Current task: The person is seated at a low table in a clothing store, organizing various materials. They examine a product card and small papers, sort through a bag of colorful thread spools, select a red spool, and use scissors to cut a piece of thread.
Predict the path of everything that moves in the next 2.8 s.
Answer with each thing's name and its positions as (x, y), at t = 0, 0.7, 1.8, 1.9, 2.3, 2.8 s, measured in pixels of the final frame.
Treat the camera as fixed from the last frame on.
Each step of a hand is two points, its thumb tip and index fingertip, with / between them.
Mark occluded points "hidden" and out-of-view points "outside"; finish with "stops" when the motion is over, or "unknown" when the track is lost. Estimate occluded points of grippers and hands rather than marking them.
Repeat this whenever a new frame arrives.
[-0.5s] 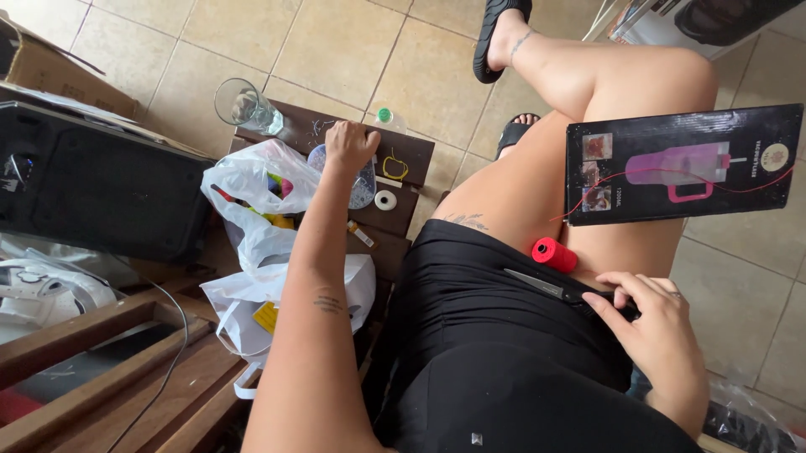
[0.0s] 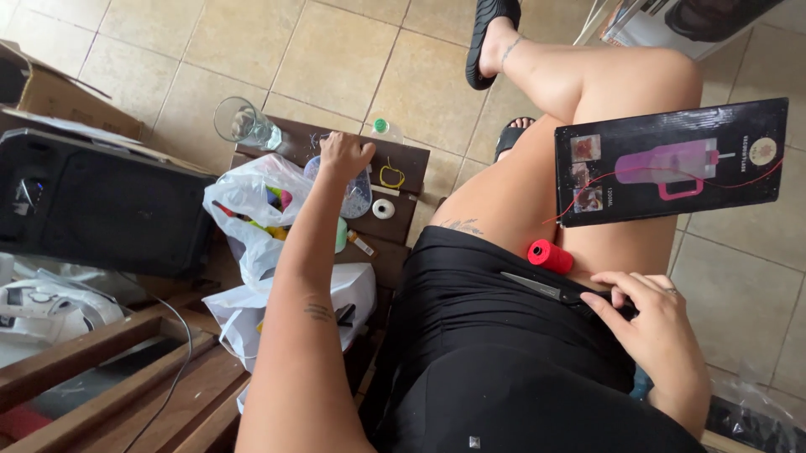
clear heart-shaped bead box: (345, 187) (364, 158) (589, 324) (588, 324) (594, 324) (610, 337)
left hand: (367, 144)/(352, 156) (358, 98)/(342, 114) (616, 315)/(611, 279) (608, 318)/(588, 278) (609, 320)/(583, 285) (623, 335)/(601, 293)
right hand: (589, 298)/(595, 285) (593, 301)/(598, 283) (628, 252)/(610, 281) (631, 255)/(614, 285) (646, 258)/(637, 297) (609, 225)/(626, 284)

